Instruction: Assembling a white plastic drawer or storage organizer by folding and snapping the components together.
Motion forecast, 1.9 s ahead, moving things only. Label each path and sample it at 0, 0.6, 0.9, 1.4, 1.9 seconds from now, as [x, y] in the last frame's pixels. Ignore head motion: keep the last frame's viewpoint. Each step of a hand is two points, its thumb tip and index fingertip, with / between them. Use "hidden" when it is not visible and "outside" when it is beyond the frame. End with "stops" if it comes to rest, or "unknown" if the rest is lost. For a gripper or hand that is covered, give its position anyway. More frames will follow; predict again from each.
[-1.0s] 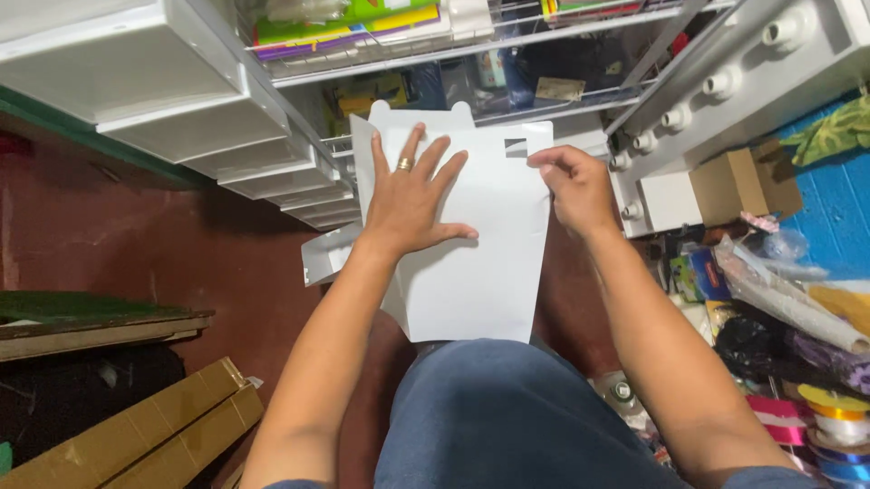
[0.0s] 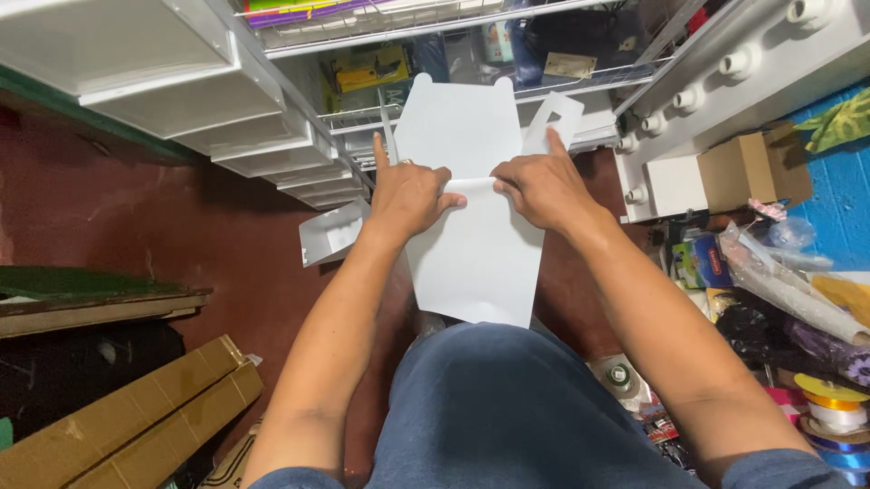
left hand: [466, 205]/[439, 191] [480, 180]/[472, 185] [497, 180]/[489, 181] [492, 178]/[479, 180] [490, 177]/[478, 180]
right hand: [498, 186]/[498, 182] [510, 176]/[518, 176] [515, 181]/[531, 179] [517, 173]/[534, 173] [523, 171]/[542, 164]

